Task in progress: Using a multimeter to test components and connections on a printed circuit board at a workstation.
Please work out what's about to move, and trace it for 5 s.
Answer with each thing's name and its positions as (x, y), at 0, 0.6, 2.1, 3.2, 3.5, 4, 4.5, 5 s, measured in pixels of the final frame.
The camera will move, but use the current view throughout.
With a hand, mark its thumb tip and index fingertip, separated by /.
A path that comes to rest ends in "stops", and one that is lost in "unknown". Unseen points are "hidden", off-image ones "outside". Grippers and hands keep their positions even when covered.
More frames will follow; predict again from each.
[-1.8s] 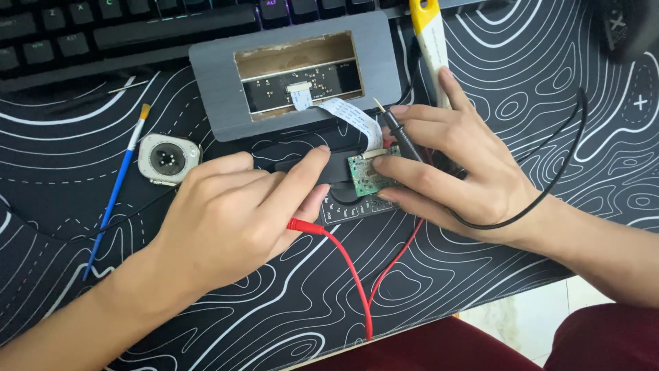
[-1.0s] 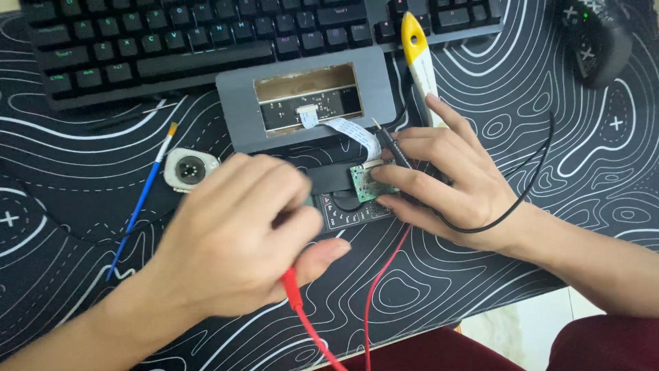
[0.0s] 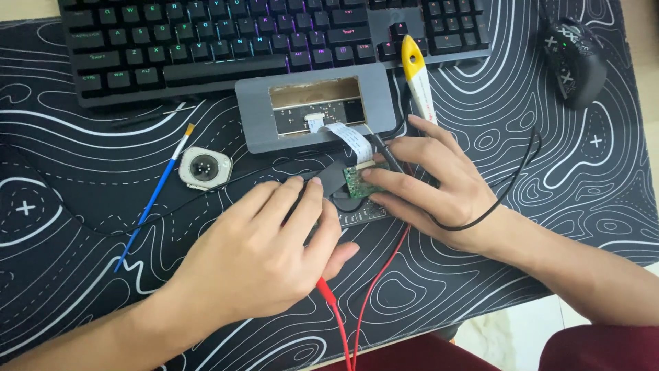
red multimeter probe: (323, 289) (302, 196) (320, 200) (320, 200) (322, 200) (318, 200) (313, 199) (320, 204)
black multimeter probe: (387, 155) (384, 154) (383, 153) (489, 126) (520, 118) (426, 195) (433, 196) (434, 195)
left hand: (359, 251)/(321, 210) (320, 200)/(334, 165) (341, 195)/(348, 181) (342, 193)/(353, 182) (344, 195)/(353, 183) (342, 195)/(350, 184) (342, 191)/(348, 184) (350, 198)/(354, 184)
right hand: (377, 194)/(366, 170) (375, 190)/(365, 169) (372, 190)/(364, 168) outside/(641, 49) (483, 121)/(475, 111) (403, 203)/(395, 187) (406, 197)/(402, 191) (406, 197)/(401, 191)

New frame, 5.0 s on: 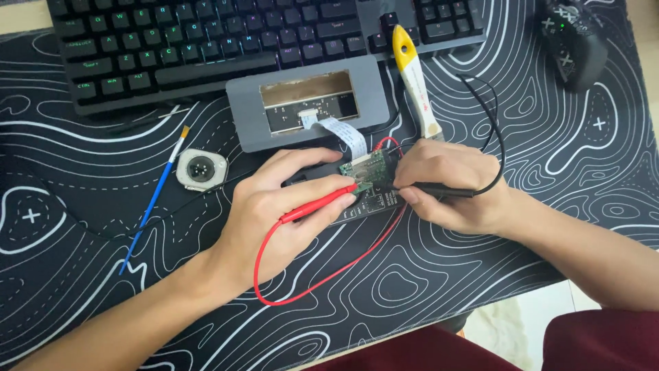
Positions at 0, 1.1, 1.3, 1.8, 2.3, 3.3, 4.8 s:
black multimeter probe: (432, 190) (433, 192) (432, 191) (435, 182) (450, 160) (390, 144) (429, 178)
right hand: (404, 193)/(399, 187) (403, 195)/(397, 187) (402, 194)/(396, 186) (406, 188)/(400, 178) (421, 161)/(414, 153) (381, 189)/(378, 159) (400, 184)/(393, 170)

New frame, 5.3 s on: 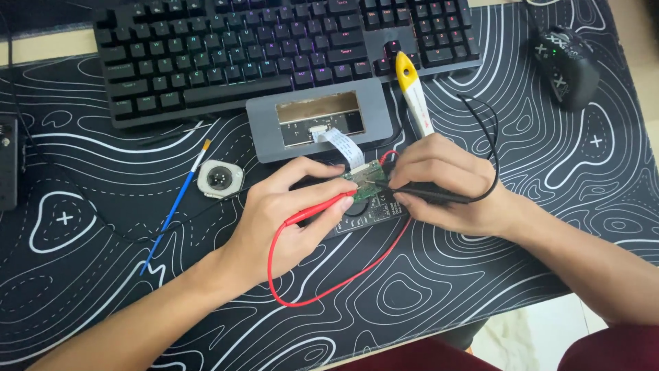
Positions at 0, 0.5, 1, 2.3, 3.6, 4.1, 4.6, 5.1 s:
right hand: (397, 195)/(392, 181) (394, 197)/(393, 183) (396, 197)/(394, 186) (379, 215)/(380, 187) (390, 211)/(377, 187) (387, 202)/(376, 182) stops

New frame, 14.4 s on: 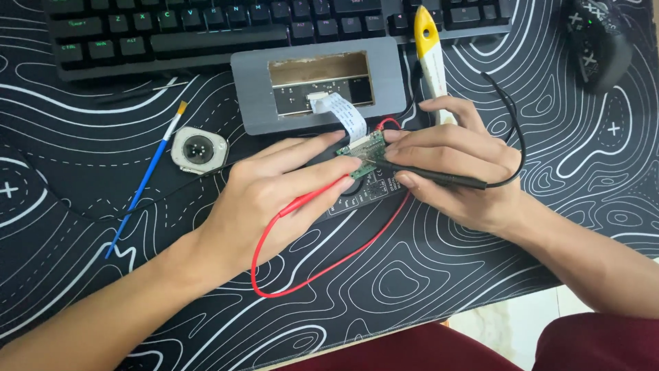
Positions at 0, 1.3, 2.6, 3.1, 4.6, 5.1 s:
black multimeter probe: (439, 176) (432, 171) (444, 171) (451, 168) stops
right hand: (395, 176)/(390, 159) (390, 174)/(385, 151) (401, 169)/(394, 154) (411, 164)/(401, 150) stops

